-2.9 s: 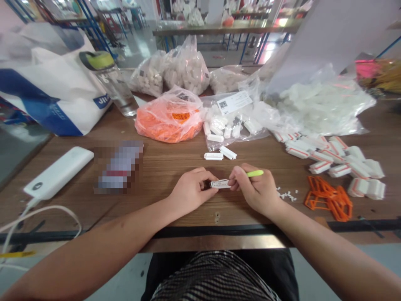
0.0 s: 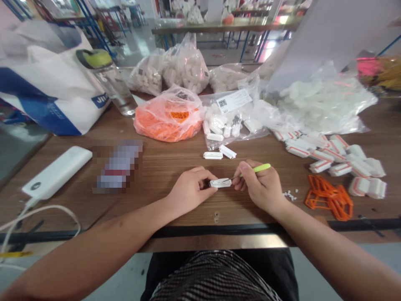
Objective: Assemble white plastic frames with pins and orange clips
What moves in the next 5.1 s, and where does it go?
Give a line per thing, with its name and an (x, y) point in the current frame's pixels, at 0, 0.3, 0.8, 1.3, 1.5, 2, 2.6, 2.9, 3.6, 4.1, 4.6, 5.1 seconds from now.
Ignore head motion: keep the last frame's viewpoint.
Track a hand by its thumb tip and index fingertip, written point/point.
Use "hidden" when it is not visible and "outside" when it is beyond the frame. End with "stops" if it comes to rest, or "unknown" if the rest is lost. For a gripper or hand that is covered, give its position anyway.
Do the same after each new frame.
metal pick with lime-green handle: (246, 172) (249, 171) (249, 171) (243, 182) (241, 180) (248, 170) (244, 171) (248, 170) (240, 178) (253, 170) (250, 170) (248, 170)
right hand: (240, 162)/(236, 179) (242, 161)/(237, 178) (241, 161)/(237, 178) (234, 175)/(236, 190) (233, 173)/(235, 189) (241, 159)/(237, 176) (237, 163)/(235, 179) (242, 161)/(238, 178) (232, 170)/(234, 186) (245, 160)/(240, 177) stops

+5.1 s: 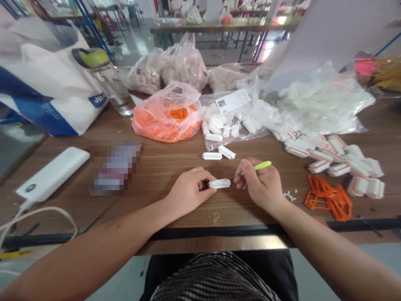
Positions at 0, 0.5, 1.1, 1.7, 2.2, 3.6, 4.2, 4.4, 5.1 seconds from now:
right hand: (242, 160)/(237, 176) (242, 164)/(238, 180) (242, 162)/(238, 179) (237, 168)/(236, 185) (246, 160)/(241, 177) (241, 162)/(238, 178) (240, 162)/(237, 178) (235, 166)/(235, 180) (241, 164)/(237, 178)

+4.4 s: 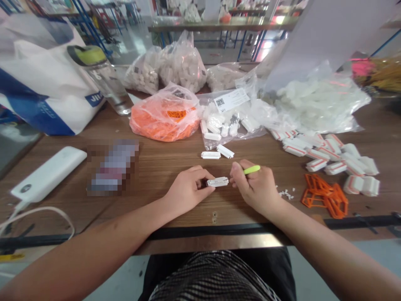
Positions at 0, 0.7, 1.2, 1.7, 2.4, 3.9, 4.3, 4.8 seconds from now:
metal pick with lime-green handle: (239, 174) (246, 172) (249, 171) (248, 170) (254, 169) (245, 171) (251, 172) (246, 172)
right hand: (233, 165)/(233, 179) (239, 163)/(236, 177) (240, 162)/(237, 177) (241, 161)/(237, 177) (244, 160)/(240, 177) (238, 163)/(237, 179) stops

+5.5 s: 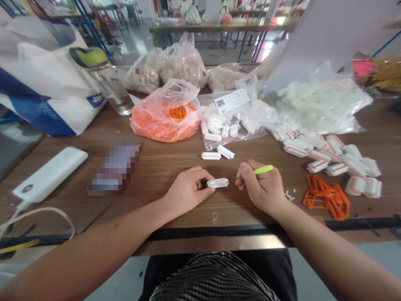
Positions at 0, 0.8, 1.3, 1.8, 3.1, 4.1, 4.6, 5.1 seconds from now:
metal pick with lime-green handle: (249, 173) (252, 171) (253, 168) (249, 175) (232, 201) (232, 191) (245, 179) (245, 182)
left hand: (212, 188)/(216, 185) (212, 188)/(216, 184) (213, 190)/(216, 183) (223, 195)/(224, 193) (222, 198)/(217, 199) (225, 199)/(221, 200) (219, 190)/(219, 185) (219, 190)/(222, 185)
right hand: (241, 166)/(239, 182) (244, 161)/(240, 179) (245, 157)/(241, 174) (241, 162)/(238, 181) (224, 199)/(218, 201) (228, 196)/(240, 206) (229, 181)/(236, 188) (229, 184)/(233, 191)

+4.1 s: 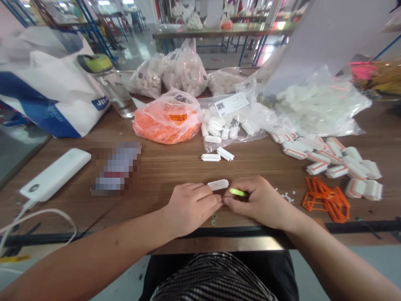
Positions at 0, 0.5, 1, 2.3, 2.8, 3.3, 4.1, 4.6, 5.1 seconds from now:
metal pick with lime-green handle: (231, 191) (244, 180) (244, 183) (242, 190) (255, 164) (247, 169) stops
left hand: (223, 200)/(220, 200) (219, 191)/(218, 186) (218, 191)/(221, 186) (216, 189)/(220, 183) (212, 187)/(214, 182) stops
right hand: (227, 196)/(238, 206) (228, 182)/(235, 189) (228, 185)/(232, 192) (229, 190)/(225, 192) (250, 154)/(243, 169) (237, 159)/(235, 174) stops

